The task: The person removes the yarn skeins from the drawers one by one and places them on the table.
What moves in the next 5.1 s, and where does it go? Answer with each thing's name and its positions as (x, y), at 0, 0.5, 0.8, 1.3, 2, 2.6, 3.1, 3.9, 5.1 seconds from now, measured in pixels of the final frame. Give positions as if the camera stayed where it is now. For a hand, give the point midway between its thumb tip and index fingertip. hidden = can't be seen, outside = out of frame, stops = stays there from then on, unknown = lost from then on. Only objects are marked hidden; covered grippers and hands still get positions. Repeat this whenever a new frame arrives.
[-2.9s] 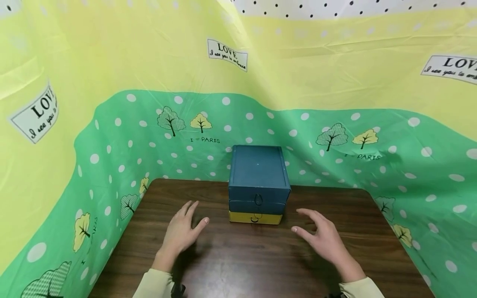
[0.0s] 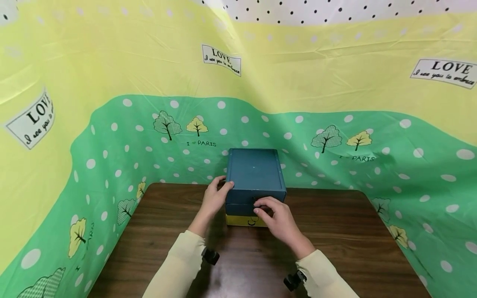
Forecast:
blue drawer with ring pull: (255, 197) (255, 199) (256, 201) (255, 206) (255, 212) (255, 217) (256, 220) stops
right hand: (262, 209) (263, 211) (263, 215) (263, 223) (263, 236) (263, 244) (265, 254) (266, 255) (272, 220)

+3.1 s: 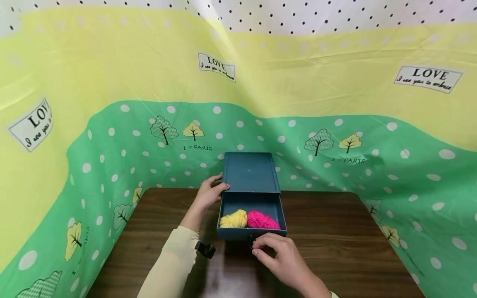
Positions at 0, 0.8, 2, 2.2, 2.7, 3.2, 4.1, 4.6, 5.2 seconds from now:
pink yarn skein: (262, 221) (262, 221) (262, 221) (262, 221) (258, 221) (258, 222) (269, 208) (283, 201) (298, 200)
right hand: (259, 253) (261, 253) (267, 219) (264, 218) (261, 224) (260, 223) (270, 204) (285, 194) (302, 193)

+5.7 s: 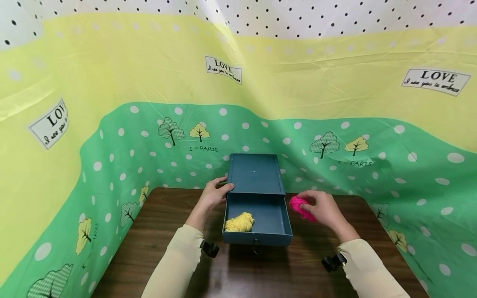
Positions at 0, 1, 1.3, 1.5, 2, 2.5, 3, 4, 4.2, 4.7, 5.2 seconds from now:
pink yarn skein: (303, 209) (301, 222) (302, 226) (302, 225) (304, 229) stops
right hand: (307, 203) (306, 218) (306, 221) (306, 222) (308, 213) (304, 202) (291, 198) (265, 209) (261, 213) (256, 219) (250, 224)

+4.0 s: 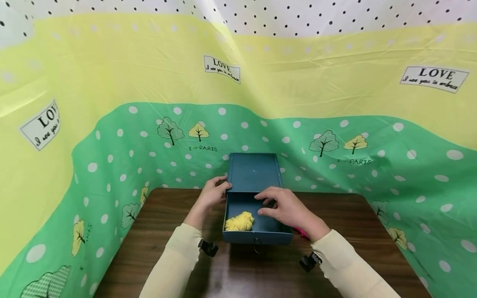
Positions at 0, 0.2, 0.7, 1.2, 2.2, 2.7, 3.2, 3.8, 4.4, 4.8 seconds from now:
yellow yarn skein: (240, 222) (240, 222) (240, 222) (239, 222) (244, 222) (247, 218) (253, 210) (267, 200) (286, 198) (295, 197)
right hand: (264, 207) (260, 212) (255, 218) (249, 223) (256, 222) (260, 215) (268, 209) (285, 200) (304, 198) (313, 198)

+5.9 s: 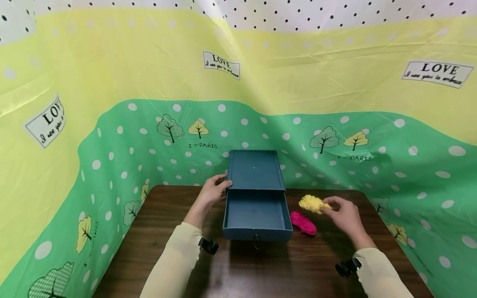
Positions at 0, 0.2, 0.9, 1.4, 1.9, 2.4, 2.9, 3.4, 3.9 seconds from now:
yellow yarn skein: (313, 204) (315, 207) (320, 216) (323, 219) stops
right hand: (330, 206) (332, 209) (336, 220) (340, 224) (340, 226) (342, 226) (333, 219) (314, 221) (305, 223)

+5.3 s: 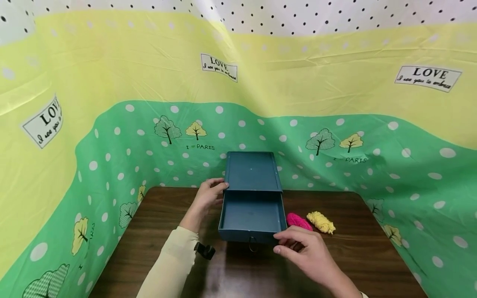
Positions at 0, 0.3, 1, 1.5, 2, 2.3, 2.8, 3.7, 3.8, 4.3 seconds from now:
blue drawer with ring pull: (253, 220) (253, 220) (253, 220) (252, 219) (254, 217) (255, 215) (254, 211) (254, 205) stops
right hand: (282, 246) (277, 251) (264, 257) (260, 255) (262, 247) (264, 240) (263, 232) (263, 218) (263, 216) (263, 213)

